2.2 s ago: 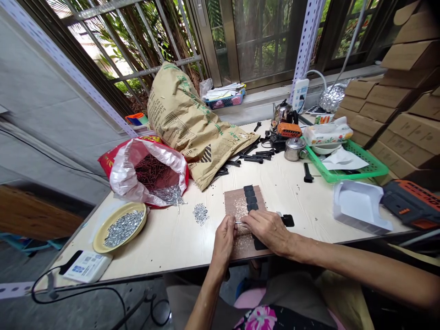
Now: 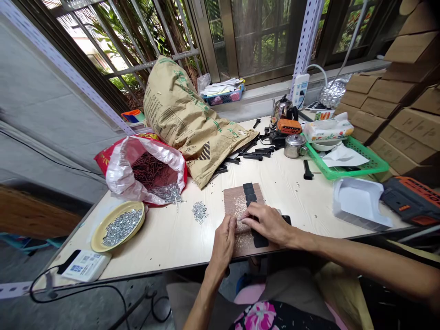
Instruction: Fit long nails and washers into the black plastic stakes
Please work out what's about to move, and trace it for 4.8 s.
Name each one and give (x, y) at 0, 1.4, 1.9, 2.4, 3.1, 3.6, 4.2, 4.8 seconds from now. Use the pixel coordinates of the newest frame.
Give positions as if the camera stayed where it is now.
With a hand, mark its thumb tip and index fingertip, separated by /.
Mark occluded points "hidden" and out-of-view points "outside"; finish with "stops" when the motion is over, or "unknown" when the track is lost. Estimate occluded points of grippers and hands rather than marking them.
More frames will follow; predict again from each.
black plastic stake with nail: (270, 220) (271, 219) (271, 218) (243, 213) (230, 215) (225, 226) (225, 234) (228, 238)
left hand: (236, 218)/(236, 229) (237, 219)/(236, 231) (236, 215)/(235, 227) (230, 203)/(235, 205) (223, 195)/(226, 188) (224, 201)/(229, 203) (231, 206)/(237, 202) (235, 206)/(240, 203)
right hand: (244, 220)/(244, 220) (247, 221)/(245, 222) (246, 220)/(243, 220) (237, 205)/(235, 206) (220, 189)/(221, 189) (225, 186)/(217, 187) (233, 194)/(228, 196) (235, 195)/(231, 195)

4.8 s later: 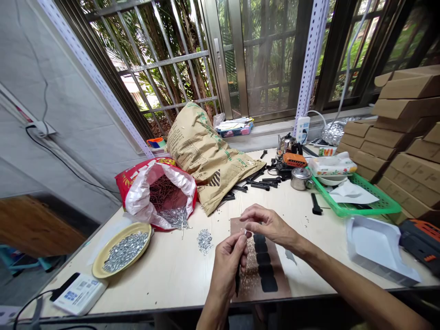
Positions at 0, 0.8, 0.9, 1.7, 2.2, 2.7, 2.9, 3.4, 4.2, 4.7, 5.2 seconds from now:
black plastic stake with nail: (238, 272) (261, 240) (279, 227) (287, 247) (286, 232) hidden hidden hidden hidden hidden hidden
bunch of black plastic stakes: (260, 185) (260, 185) (260, 185) (260, 185) (260, 185) (260, 185) (260, 185) (253, 190) (226, 211) (235, 210) (227, 216)
left hand: (246, 236)/(250, 234) (254, 227)/(255, 220) (252, 231)/(250, 222) (244, 245)/(235, 231) (244, 245)/(235, 232) (249, 243)/(244, 229) (248, 226)/(243, 215) (238, 208)/(236, 206) (225, 200)/(231, 199) (233, 207)/(233, 196) (232, 202)/(233, 203)
right hand: (247, 225)/(243, 225) (260, 226)/(255, 230) (266, 221)/(263, 223) (273, 242)/(276, 246) (271, 243)/(272, 246) unknown

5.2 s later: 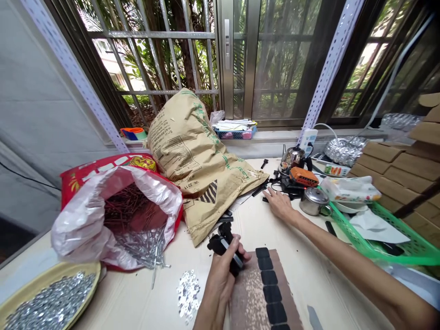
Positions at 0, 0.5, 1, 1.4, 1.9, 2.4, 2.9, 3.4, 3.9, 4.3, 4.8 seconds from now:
bunch of black plastic stakes: (226, 250) (230, 249) (208, 286) outside outside outside outside outside outside outside outside
left hand: (240, 237)/(238, 236) (239, 238)/(240, 232) (217, 323)/(231, 288) outside outside outside outside outside outside outside outside
right hand: (273, 201)/(264, 192) (262, 219)/(254, 209) outside outside (172, 269)/(173, 270) outside outside outside (153, 289)/(153, 290) (148, 283)/(143, 280) (112, 325)/(122, 284)

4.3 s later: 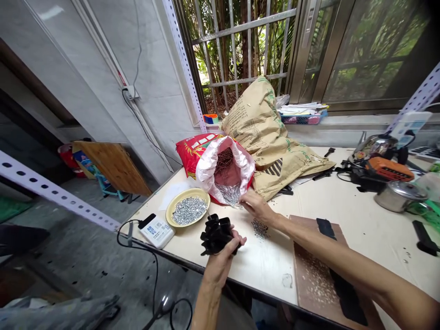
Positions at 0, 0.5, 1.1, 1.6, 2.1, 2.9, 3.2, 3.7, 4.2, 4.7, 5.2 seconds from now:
bunch of black plastic stakes: (218, 235) (231, 233) (236, 237) (229, 238) (223, 229) (232, 218) (217, 217) (219, 220) (233, 219) (220, 219) (219, 219)
long silver nail: hidden (253, 203) (235, 213) (222, 216) (219, 208) hidden hidden hidden hidden hidden hidden
left hand: (238, 239)/(235, 227) (251, 240)/(247, 228) (252, 248)/(250, 240) (247, 246)/(247, 239) (242, 233)/(240, 230) (246, 225)/(240, 218) (231, 224)/(225, 219) (233, 223)/(227, 219) (237, 227)/(233, 217) (235, 225)/(231, 220) (227, 226)/(222, 217)
right hand: (242, 203)/(238, 201) (252, 199)/(250, 186) (250, 215)/(237, 210) (237, 197)/(233, 183) (245, 202)/(246, 204) (250, 200)/(245, 189) (243, 195)/(247, 200) (248, 194)/(248, 198) (257, 195)/(250, 198) (245, 187)/(241, 185) (250, 191)/(249, 192)

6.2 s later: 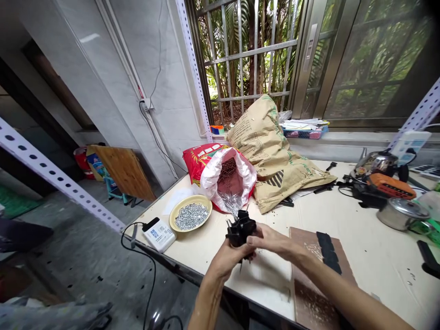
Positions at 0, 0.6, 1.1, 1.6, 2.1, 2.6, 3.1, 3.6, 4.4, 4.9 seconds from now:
bunch of black plastic stakes: (241, 230) (268, 215) (274, 224) (285, 221) (319, 192) (307, 206) (305, 205) (312, 207) stops
black plastic stake with nail: hidden (245, 228) (261, 233) (251, 225) (250, 232) (296, 205) (284, 197) (293, 212) (352, 276) (349, 279)
left hand: (255, 242)/(253, 238) (260, 223)/(257, 221) (270, 221)/(269, 214) (268, 216)/(260, 215) (259, 222)/(249, 217) (304, 209)/(303, 205) (296, 196)/(291, 198) (294, 200)/(304, 212) (272, 248)/(269, 250) (296, 256)/(291, 256)
right hand: (249, 232)/(240, 228) (260, 218)/(262, 211) (269, 229)/(264, 217) (281, 230)/(282, 222) (316, 184)/(311, 185) (309, 197)/(306, 198) (312, 195)/(309, 194) (306, 239)/(292, 238) (325, 257)/(314, 248) (313, 266)/(298, 257)

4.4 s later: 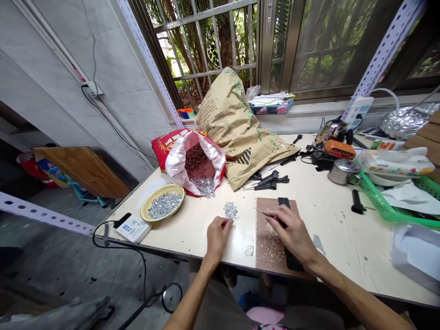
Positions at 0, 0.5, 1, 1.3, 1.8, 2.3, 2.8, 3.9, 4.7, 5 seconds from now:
black plastic stake with nail: (287, 229) (286, 231) (291, 235) (290, 237) (291, 233) (293, 231) (295, 231) (297, 233) (297, 234) (296, 230)
left hand: (234, 221)/(232, 223) (245, 224)/(245, 224) (250, 225)/(251, 225) (251, 225)/(252, 226) (252, 226)/(253, 228) (254, 227)/(252, 232) (257, 227)/(256, 233) (262, 225)/(259, 232) stops
right hand: (270, 219)/(263, 213) (260, 228)/(250, 224) (262, 230)/(255, 227) (263, 230)/(259, 229) (263, 231)/(259, 230) (264, 230)/(261, 231) (266, 231)/(263, 232) (266, 230)/(268, 231) stops

